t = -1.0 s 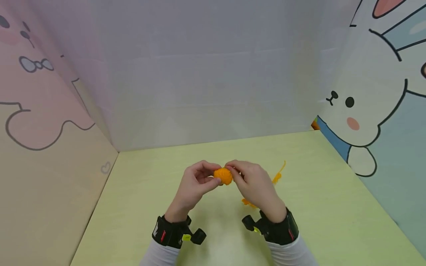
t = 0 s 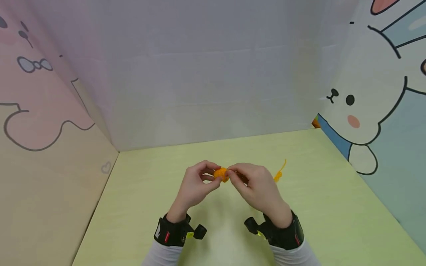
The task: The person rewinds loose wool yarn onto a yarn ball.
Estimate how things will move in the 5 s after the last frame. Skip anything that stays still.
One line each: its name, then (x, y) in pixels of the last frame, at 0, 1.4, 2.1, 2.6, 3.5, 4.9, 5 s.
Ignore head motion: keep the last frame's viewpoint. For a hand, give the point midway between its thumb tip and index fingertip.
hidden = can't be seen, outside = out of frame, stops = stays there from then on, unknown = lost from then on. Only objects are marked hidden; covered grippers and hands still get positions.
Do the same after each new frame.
orange yarn ball: (222, 174) (220, 175) (214, 172) (205, 159) (224, 188) (215, 166) (217, 169)
left hand: (220, 175) (219, 175) (210, 171) (202, 159) (222, 188) (213, 167) (216, 170)
right hand: (226, 175) (231, 173) (221, 180) (218, 192) (233, 168) (224, 184) (226, 179)

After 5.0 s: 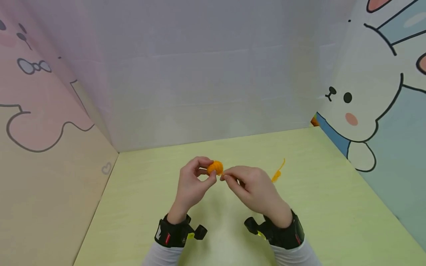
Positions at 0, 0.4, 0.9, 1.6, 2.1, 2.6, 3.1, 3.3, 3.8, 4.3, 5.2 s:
orange yarn ball: (215, 168) (224, 180) (219, 180) (213, 163) (231, 184) (221, 174) (214, 165) (218, 169) (230, 185) (212, 163) (223, 189)
left hand: (214, 170) (222, 184) (215, 180) (211, 165) (226, 185) (217, 174) (212, 168) (217, 174) (225, 188) (207, 165) (218, 189)
right hand: (223, 179) (231, 170) (223, 179) (220, 185) (230, 170) (224, 180) (222, 193) (224, 188) (230, 172) (219, 187) (233, 168)

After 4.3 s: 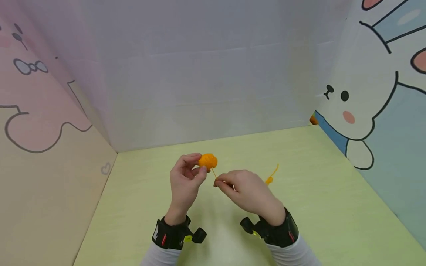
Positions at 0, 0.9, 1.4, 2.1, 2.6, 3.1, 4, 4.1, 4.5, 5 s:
orange yarn ball: (208, 162) (218, 188) (205, 178) (213, 170) (218, 179) (216, 169) (206, 159) (204, 159) (215, 183) (205, 168)
left hand: (203, 164) (214, 188) (200, 176) (211, 175) (212, 181) (214, 169) (203, 157) (202, 157) (214, 177) (206, 166)
right hand: (215, 186) (228, 167) (211, 182) (217, 182) (219, 171) (220, 183) (222, 184) (225, 184) (227, 171) (227, 181)

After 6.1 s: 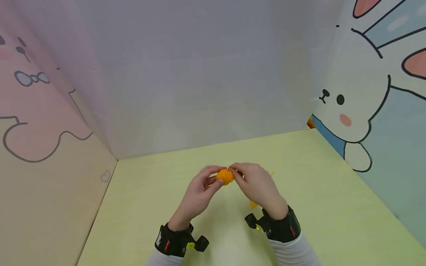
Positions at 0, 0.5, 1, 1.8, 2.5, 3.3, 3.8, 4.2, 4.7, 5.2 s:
orange yarn ball: (225, 177) (214, 170) (215, 173) (209, 171) (223, 179) (208, 172) (202, 163) (220, 175) (227, 188) (211, 169)
left hand: (223, 176) (214, 169) (216, 173) (207, 170) (223, 181) (207, 173) (202, 165) (219, 176) (224, 188) (209, 171)
right hand: (228, 173) (224, 183) (225, 184) (218, 189) (228, 182) (219, 189) (222, 200) (228, 181) (228, 175) (222, 190)

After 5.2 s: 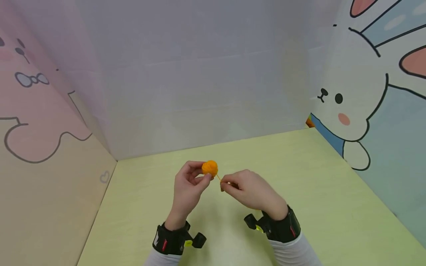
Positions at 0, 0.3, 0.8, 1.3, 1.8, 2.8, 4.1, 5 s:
orange yarn ball: (210, 168) (211, 170) (218, 185) (218, 192) (218, 192) (220, 184) (209, 173) (227, 190)
left hand: (208, 171) (209, 172) (218, 188) (216, 194) (215, 192) (219, 185) (208, 176) (222, 194)
right hand: (221, 189) (223, 193) (225, 185) (223, 183) (220, 185) (221, 180) (217, 197) (226, 177)

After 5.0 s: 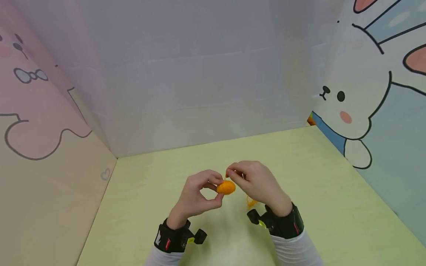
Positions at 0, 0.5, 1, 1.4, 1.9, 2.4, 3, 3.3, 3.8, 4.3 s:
orange yarn ball: (226, 188) (208, 168) (212, 171) (225, 191) (207, 173) (210, 168) (216, 190) (210, 184) (203, 165) (215, 175)
left hand: (221, 192) (205, 171) (211, 174) (221, 193) (205, 174) (207, 170) (212, 190) (207, 184) (200, 167) (214, 178)
right hand: (226, 175) (218, 191) (222, 190) (225, 176) (216, 188) (221, 188) (219, 179) (216, 179) (214, 193) (217, 185)

